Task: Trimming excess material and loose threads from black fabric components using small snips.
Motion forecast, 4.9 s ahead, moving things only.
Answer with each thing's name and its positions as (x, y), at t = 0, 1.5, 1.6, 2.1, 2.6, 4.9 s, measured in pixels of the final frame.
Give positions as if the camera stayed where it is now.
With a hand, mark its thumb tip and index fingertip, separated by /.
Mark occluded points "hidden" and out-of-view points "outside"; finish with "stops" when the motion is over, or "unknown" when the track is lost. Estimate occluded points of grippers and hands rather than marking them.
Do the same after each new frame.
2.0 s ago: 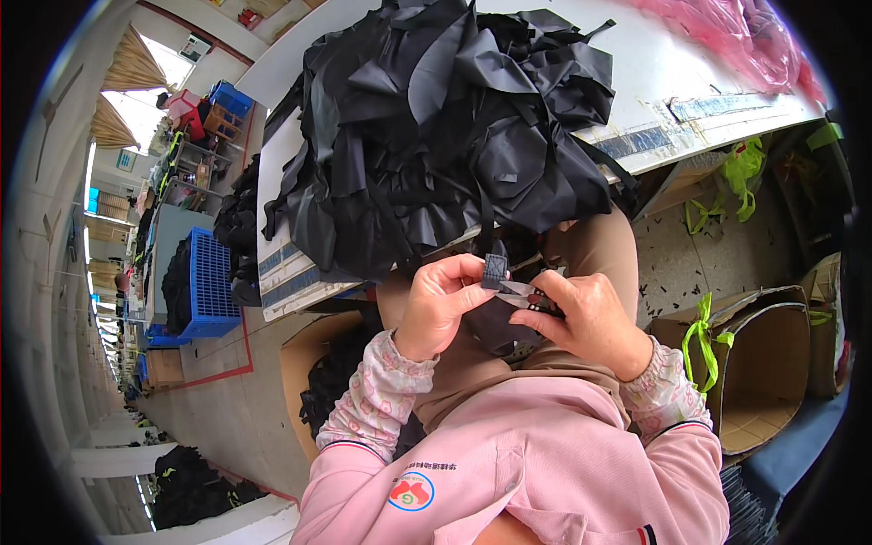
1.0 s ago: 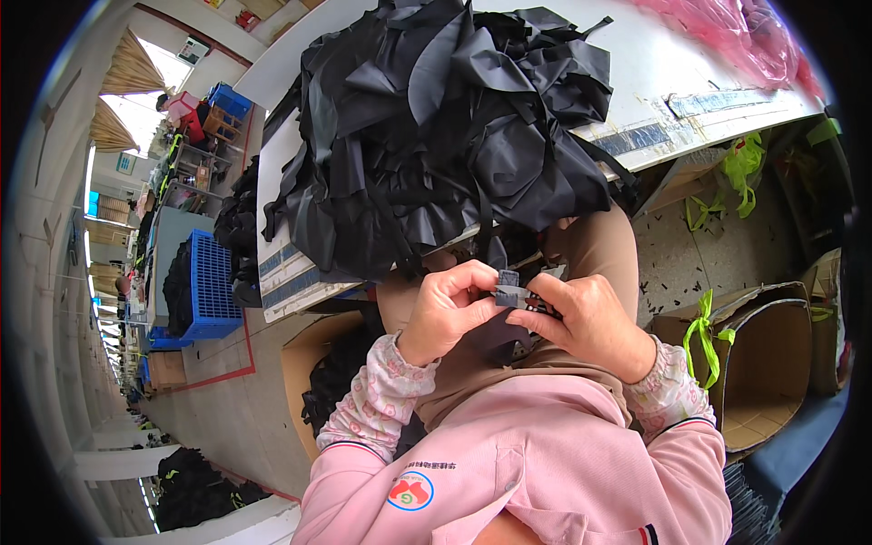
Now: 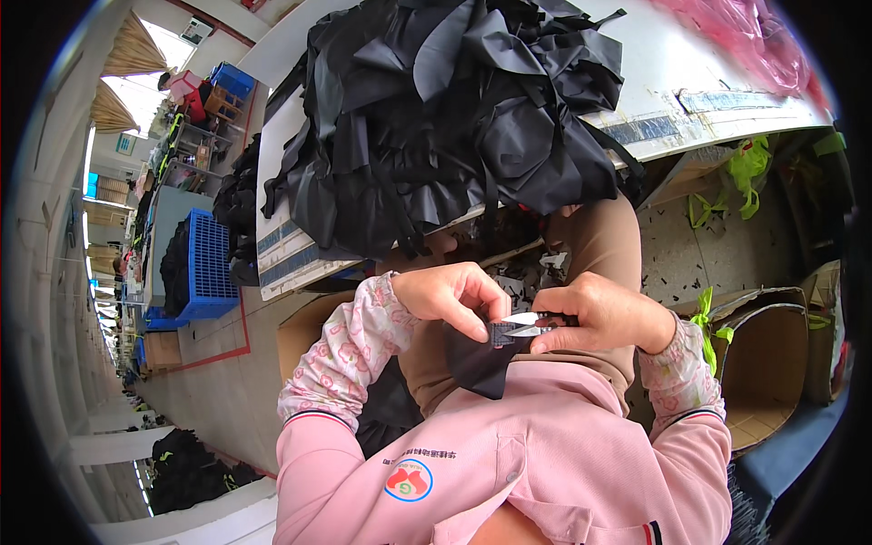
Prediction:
small metal thread snips: (537, 323) (559, 270) (558, 269) (513, 256) (507, 285) hidden
black fabric piece with tab: (482, 358) (458, 328) (446, 326) hidden hidden hidden
left hand: (482, 345)/(494, 339) (436, 339)/(439, 330) (393, 351)/(391, 344) (342, 240)/(329, 234) (360, 221)/(364, 232) (440, 241)/(427, 197)
right hand: (539, 358)/(550, 330) (553, 293)/(572, 278) (557, 291)/(577, 279) (513, 273)/(520, 266) (508, 280)/(510, 261) unknown

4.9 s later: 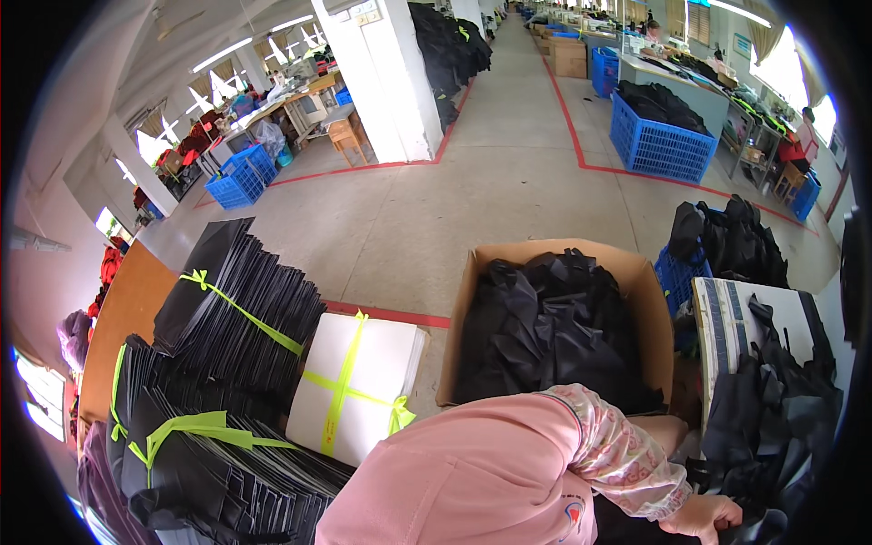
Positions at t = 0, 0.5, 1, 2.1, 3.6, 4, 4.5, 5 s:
small metal thread snips: hidden hidden hidden outside outside outside (681, 541) (680, 541)
black fabric piece with tab: hidden hidden outside outside outside (680, 542) (695, 536) (694, 536)
left hand: outside/(737, 539) outside/(747, 542) (688, 533)/(690, 538) (687, 532)/(700, 530) outside (687, 522)/(698, 525) stops

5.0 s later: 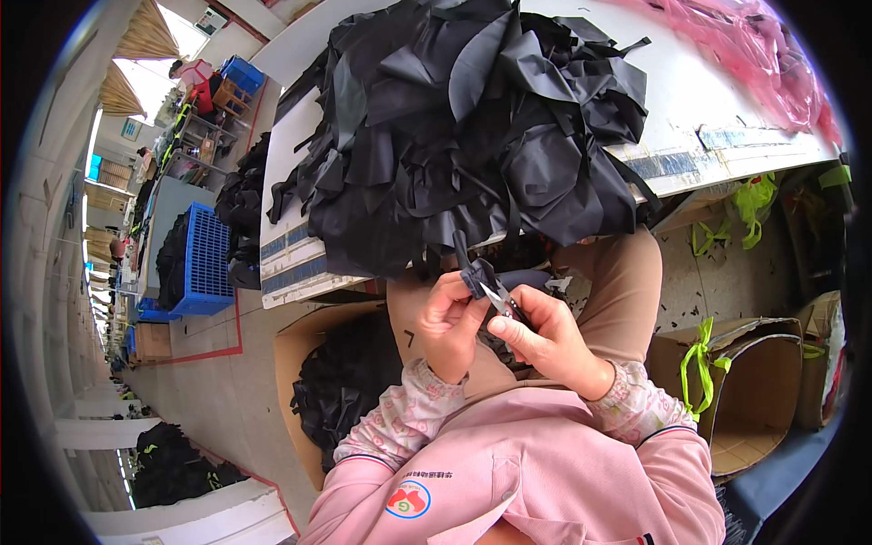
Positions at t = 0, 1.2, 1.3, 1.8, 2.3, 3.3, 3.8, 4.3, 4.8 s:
small metal thread snips: (504, 304) (520, 299) (522, 296) (534, 314) (537, 319) (547, 352) (530, 373) (543, 357) (539, 325)
black fabric piece with tab: (493, 283) (506, 290) (502, 291) (516, 326) (513, 342) (513, 375) (511, 392) (515, 384) (512, 326)
left hand: (482, 299)/(483, 287) (499, 316)/(502, 303) (498, 315)/(502, 303) (497, 326)/(507, 313) (502, 342)/(510, 330) (492, 371)/(504, 365) (494, 388)/(506, 387) (498, 381)/(508, 378) (507, 327)/(516, 314)
right hand: (494, 322)/(508, 327) (505, 318)/(524, 322) (511, 314)/(526, 323) (529, 337)/(555, 322) (532, 342)/(561, 327) (549, 378)/(566, 356) (536, 401)/(550, 370) (546, 388)/(568, 362) (530, 350)/(559, 330)

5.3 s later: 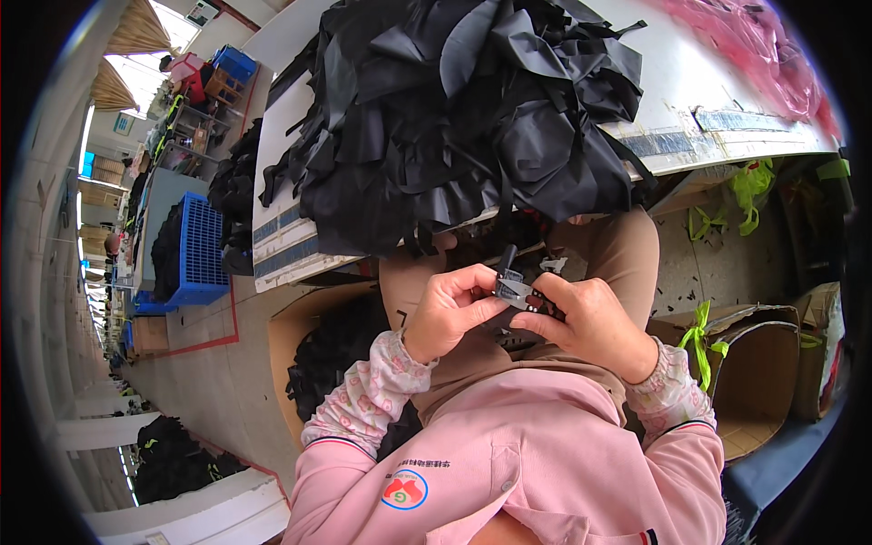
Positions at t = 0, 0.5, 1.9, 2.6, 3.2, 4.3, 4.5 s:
small metal thread snips: (529, 298) (532, 299) (577, 286) (426, 65) (463, 100) stops
pile of black fabric pieces: (461, 119) (461, 119) (447, 83) (407, 64) (418, 74) (421, 67) (426, 67)
left hand: (502, 306)/(511, 294) (502, 304)/(508, 296) (391, 101)/(384, 51) (397, 108)/(406, 89) (305, 95)/(296, 82) (296, 98)/(284, 96) (306, 93)/(310, 95)
right hand: (521, 324)/(549, 305) (529, 317)/(557, 306) (560, 285)/(563, 277) (431, 66)/(409, 49) (454, 100)/(440, 85) (446, 99)/(440, 89) (447, 98)/(445, 92)

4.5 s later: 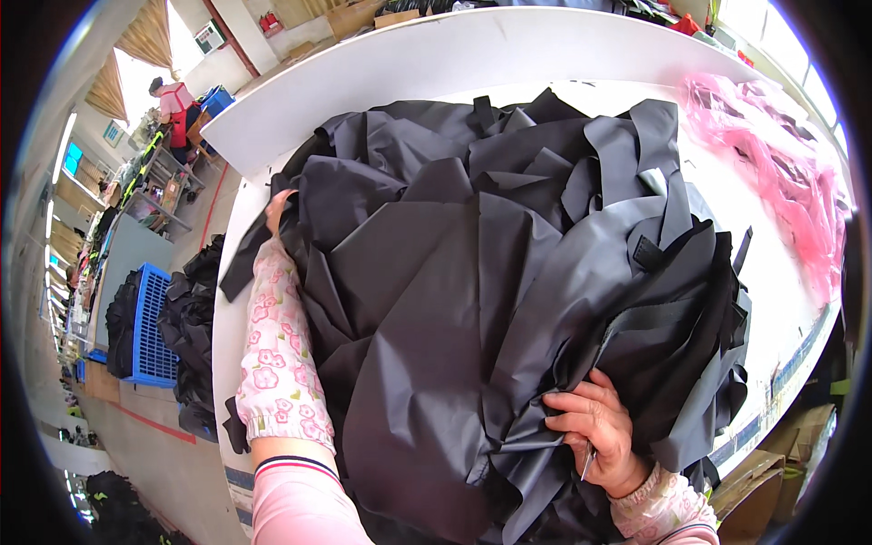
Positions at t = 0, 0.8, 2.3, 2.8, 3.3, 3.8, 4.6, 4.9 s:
small metal thread snips: (589, 461) (567, 449) hidden hidden hidden (626, 347) (631, 395) (640, 397)
pile of black fabric pieces: (497, 307) (535, 332) (571, 472) (527, 462) (514, 469) (548, 395) (600, 330) (606, 321)
left hand: (277, 228)/(283, 229) (312, 186)/(312, 161) (569, 466)/(598, 422) (595, 537)/(648, 519) (511, 449)/(527, 401) (412, 139)/(366, 116) (465, 171)/(428, 119) (465, 185)/(432, 143)
right hand: (554, 440)/(549, 422) (550, 428)/(542, 418) outside (629, 325)/(607, 295) (653, 238)/(629, 213) (602, 329)/(581, 324) (607, 367)/(588, 359) (601, 373)/(588, 366)

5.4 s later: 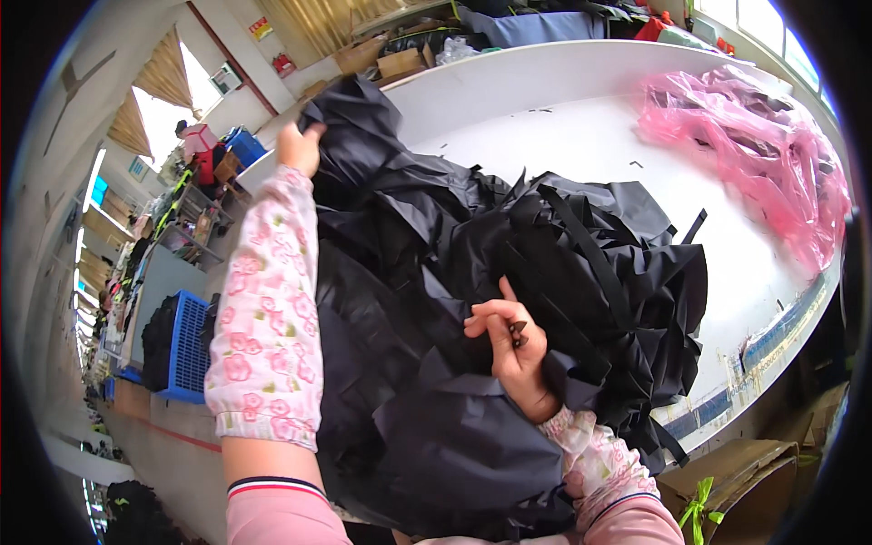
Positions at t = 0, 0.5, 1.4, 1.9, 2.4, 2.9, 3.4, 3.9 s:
small metal thread snips: (516, 332) (526, 274) (693, 476) (622, 506) (662, 542) outside outside outside
pile of black fabric pieces: (490, 307) (445, 428) (511, 373) (518, 421) (505, 420) (525, 370) (492, 446) (483, 427)
black fabric panel: hidden hidden (609, 492) (605, 499) (745, 536) outside outside outside
right hand: (494, 314)/(484, 311) (498, 265)/(485, 265) (678, 473)/(666, 466) (599, 508)/(604, 509) unknown

